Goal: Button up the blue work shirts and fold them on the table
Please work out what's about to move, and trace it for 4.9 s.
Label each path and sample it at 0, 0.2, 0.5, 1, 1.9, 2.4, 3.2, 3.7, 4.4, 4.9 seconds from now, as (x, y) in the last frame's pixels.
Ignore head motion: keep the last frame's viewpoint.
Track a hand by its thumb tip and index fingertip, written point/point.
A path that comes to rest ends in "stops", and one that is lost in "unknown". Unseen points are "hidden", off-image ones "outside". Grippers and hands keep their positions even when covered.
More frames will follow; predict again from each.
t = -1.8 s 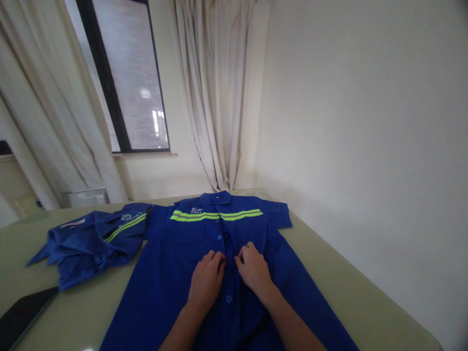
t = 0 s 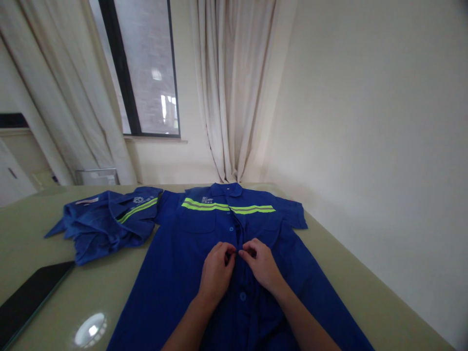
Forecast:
right hand: (241, 251)/(241, 253) (243, 251)/(241, 250) (246, 250)/(240, 243) (241, 261)/(242, 262) (242, 255)/(242, 254) (240, 255)/(241, 253) (243, 251)/(243, 255) (241, 252)/(240, 254) (239, 252)/(241, 253) (240, 248)/(240, 253)

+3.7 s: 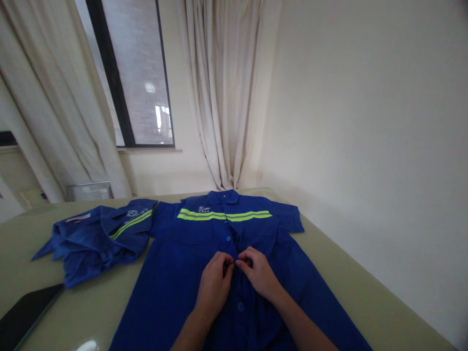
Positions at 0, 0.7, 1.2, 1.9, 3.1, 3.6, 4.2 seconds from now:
blue work shirt with reflective stripes: (233, 260) (233, 260) (233, 260) (233, 260) (235, 263) (236, 278) (238, 280)
left hand: (230, 264)/(234, 267) (231, 264)/(234, 265) (231, 264)/(234, 265) (233, 262)/(237, 261) (227, 270)/(231, 252) (228, 263)/(229, 265) (228, 259)/(229, 254)
right hand: (238, 261)/(238, 263) (236, 260)/(238, 262) (238, 257)/(237, 262) (239, 265)/(236, 263) (244, 258)/(238, 250) (241, 253)/(241, 255) (241, 252)/(241, 253)

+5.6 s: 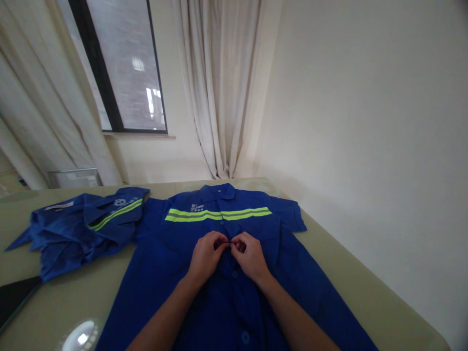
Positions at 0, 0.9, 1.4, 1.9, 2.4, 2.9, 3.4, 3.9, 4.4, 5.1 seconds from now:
left hand: (224, 243)/(227, 243) (224, 242)/(228, 244) (223, 241)/(228, 242) (224, 242)/(228, 241) (234, 242)/(234, 245) (232, 242)/(234, 242) (232, 241)/(232, 243) (231, 234)/(231, 243) (227, 244)/(233, 240) (226, 244)/(230, 245)
right hand: (233, 246)/(230, 245) (232, 241)/(229, 245) (230, 243)/(228, 242) (233, 243)/(235, 244) (244, 241)/(235, 239) (248, 239)/(234, 237) (246, 241)/(235, 238) (246, 241)/(233, 237) (240, 239)/(235, 237) (243, 240)/(241, 242)

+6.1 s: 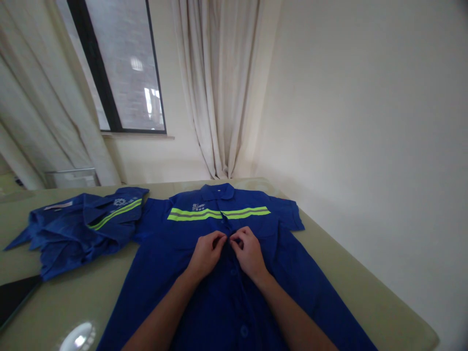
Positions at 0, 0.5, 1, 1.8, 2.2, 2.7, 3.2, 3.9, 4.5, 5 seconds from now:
blue work shirt with reflective stripes: (233, 267) (231, 267) (230, 270) (226, 287) (228, 286) stops
left hand: (225, 238)/(229, 242) (225, 240)/(226, 242) (224, 239)/(225, 242) (219, 276)/(217, 255) (220, 239)/(221, 240) (222, 239)/(225, 240) (222, 239)/(226, 242) (221, 237)/(225, 239) (223, 237)/(222, 239) (216, 235)/(219, 232)

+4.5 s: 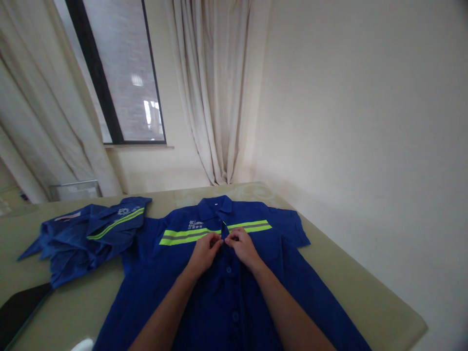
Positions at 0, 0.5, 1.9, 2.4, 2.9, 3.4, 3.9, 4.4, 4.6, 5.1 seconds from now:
blue work shirt with reflective stripes: (232, 286) (231, 287) (231, 296) stops
left hand: (223, 239)/(222, 241) (216, 238)/(219, 235) (215, 230)/(217, 228) (215, 230)/(217, 230) (216, 231)/(218, 231) (216, 229)/(218, 231) (216, 231)/(217, 230) stops
right hand: (227, 240)/(226, 241) (231, 245)/(223, 238) (223, 228)/(221, 226) (221, 229)/(216, 229) (221, 231)/(218, 230) (221, 231)/(218, 232) (220, 232)/(219, 231) (223, 228)/(221, 229) stops

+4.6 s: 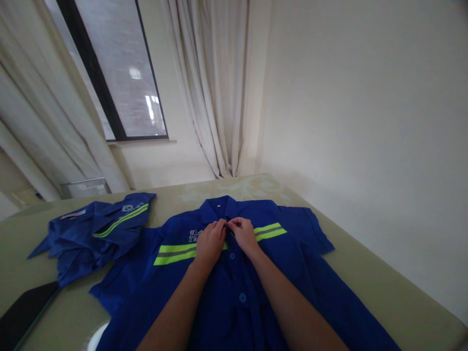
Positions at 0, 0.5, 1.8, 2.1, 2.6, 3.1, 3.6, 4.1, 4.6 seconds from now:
blue work shirt with reflective stripes: (239, 295) (239, 295) (231, 271) (230, 277) (237, 280) (236, 274) (239, 276) stops
left hand: (223, 229)/(227, 227) (223, 230)/(226, 226) (212, 252)/(214, 237) (213, 277)/(209, 252) (158, 248)/(161, 251) (144, 251)/(145, 246) (187, 273)/(201, 235) (170, 271)/(191, 247) (159, 269)/(168, 240)
right hand: (230, 223)/(228, 225) (230, 224)/(227, 226) (220, 250)/(215, 234) (218, 239)/(218, 236) (221, 238)/(226, 223) (222, 241)/(225, 227) (223, 241)/(224, 227) (226, 236)/(224, 228) (216, 248)/(217, 229)

